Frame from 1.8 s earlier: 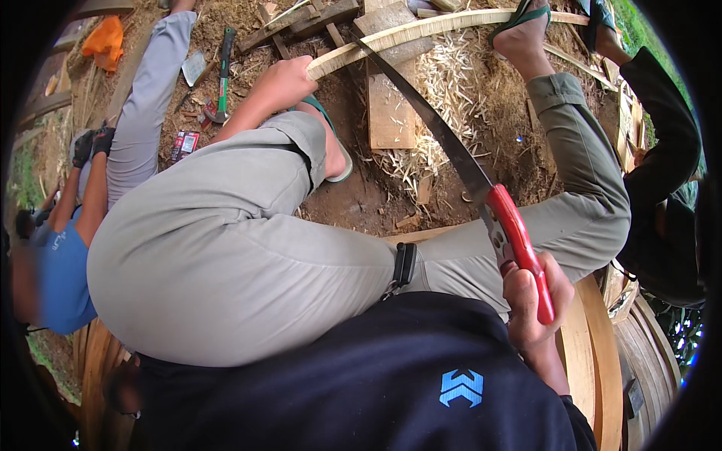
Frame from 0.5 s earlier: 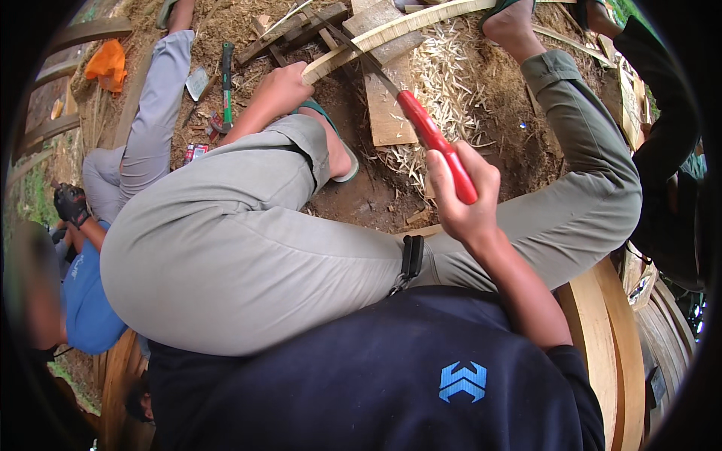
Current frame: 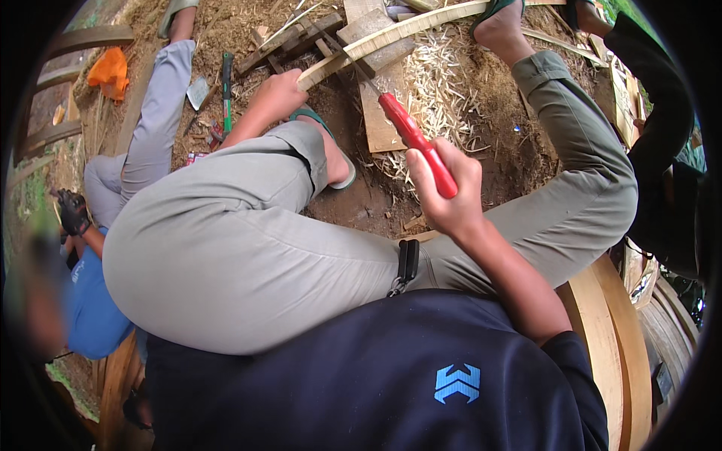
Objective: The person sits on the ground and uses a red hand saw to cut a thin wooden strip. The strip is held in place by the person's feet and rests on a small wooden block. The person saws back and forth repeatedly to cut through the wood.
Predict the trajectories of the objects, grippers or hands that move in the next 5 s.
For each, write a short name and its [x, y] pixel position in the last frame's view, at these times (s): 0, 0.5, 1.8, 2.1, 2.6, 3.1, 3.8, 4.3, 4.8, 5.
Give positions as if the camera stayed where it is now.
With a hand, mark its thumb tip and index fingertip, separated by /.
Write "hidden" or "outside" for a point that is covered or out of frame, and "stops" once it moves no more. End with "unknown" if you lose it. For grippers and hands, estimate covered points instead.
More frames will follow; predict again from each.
red-handled hand saw: [386, 100] [396, 98] [438, 137] [429, 137] [448, 147] [455, 158] [380, 100] [377, 93] [377, 99] [400, 103]
thin curved wooden strip: [395, 32] [396, 29] [375, 37] [373, 36] [393, 37] [368, 39] [375, 31] [377, 35] [373, 31] [387, 35]
right hand: [421, 151]/[430, 161] [429, 157]/[438, 169] [463, 195]/[463, 201] [459, 191]/[461, 197] [464, 197]/[465, 204] [479, 211]/[476, 212] [403, 152]/[410, 155] [402, 145]/[409, 150] [406, 152]/[412, 154] [421, 163]/[426, 167]

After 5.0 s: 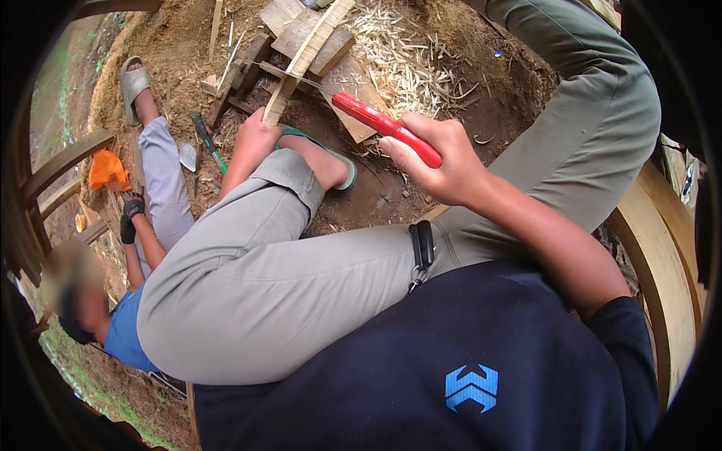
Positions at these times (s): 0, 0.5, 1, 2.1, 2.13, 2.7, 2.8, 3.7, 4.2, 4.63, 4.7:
red-handled hand saw: [338, 99] [335, 92] [350, 97] [366, 88] [367, 89] [335, 77] [319, 76] [364, 94] [343, 82] [435, 130] [434, 126]
thin curved wooden strip: [322, 30] [324, 33] [332, 18] [329, 25] [328, 24] [325, 29] [327, 29] [327, 28] [327, 17] stops
right hand: [386, 150]/[398, 149] [387, 131]/[402, 134] [402, 131]/[418, 136] [427, 122]/[443, 150] [431, 123]/[445, 152] [409, 100]/[437, 138] [379, 92]/[406, 125] [414, 127]/[424, 141] [383, 114]/[399, 126] [476, 175]/[485, 185] [481, 173]/[490, 184]

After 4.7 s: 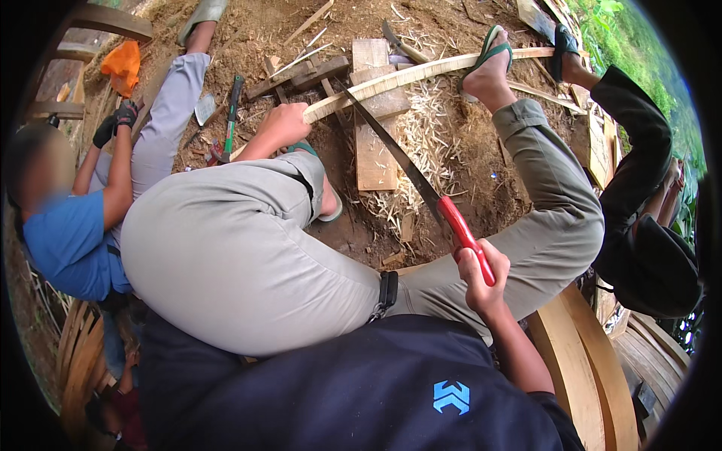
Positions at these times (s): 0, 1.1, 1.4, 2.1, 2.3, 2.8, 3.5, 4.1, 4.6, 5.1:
red-handled hand saw: [443, 204] [432, 194] [377, 122] [389, 146] [424, 186] [370, 130] [373, 123] [338, 77] [425, 127] [455, 190]
right hand: [462, 249]/[463, 260] [451, 237]/[453, 250] [397, 163]/[401, 174] [404, 201]/[408, 205] [443, 236]/[444, 243] [379, 169]/[385, 178] [382, 167]/[392, 177] [353, 101]/[375, 121] [457, 173]/[455, 194] [475, 240]/[475, 251]

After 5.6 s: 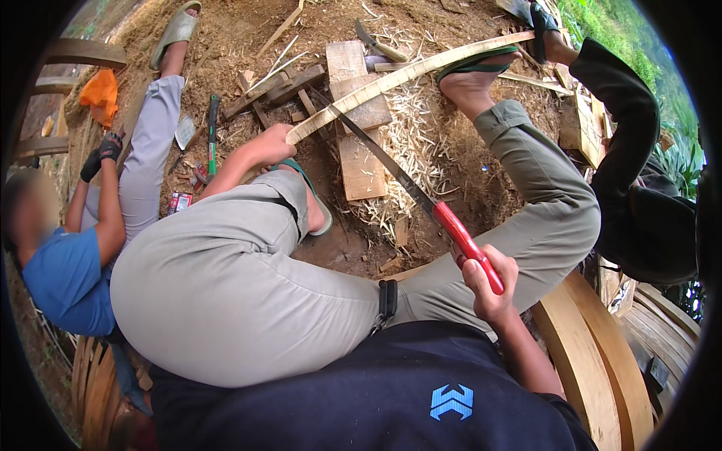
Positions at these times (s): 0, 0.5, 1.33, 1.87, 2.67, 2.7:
red-handled hand saw: [439, 210] [443, 217] [406, 181] [408, 158] [399, 152] [399, 153]
thin curved wooden strip: [381, 85] [382, 86] [372, 77] [399, 78] stops
right hand: [466, 261]/[466, 267] [466, 266]/[467, 271] [438, 232]/[442, 247] [439, 216]/[447, 235] [426, 223]/[432, 226] [427, 222]/[433, 226]

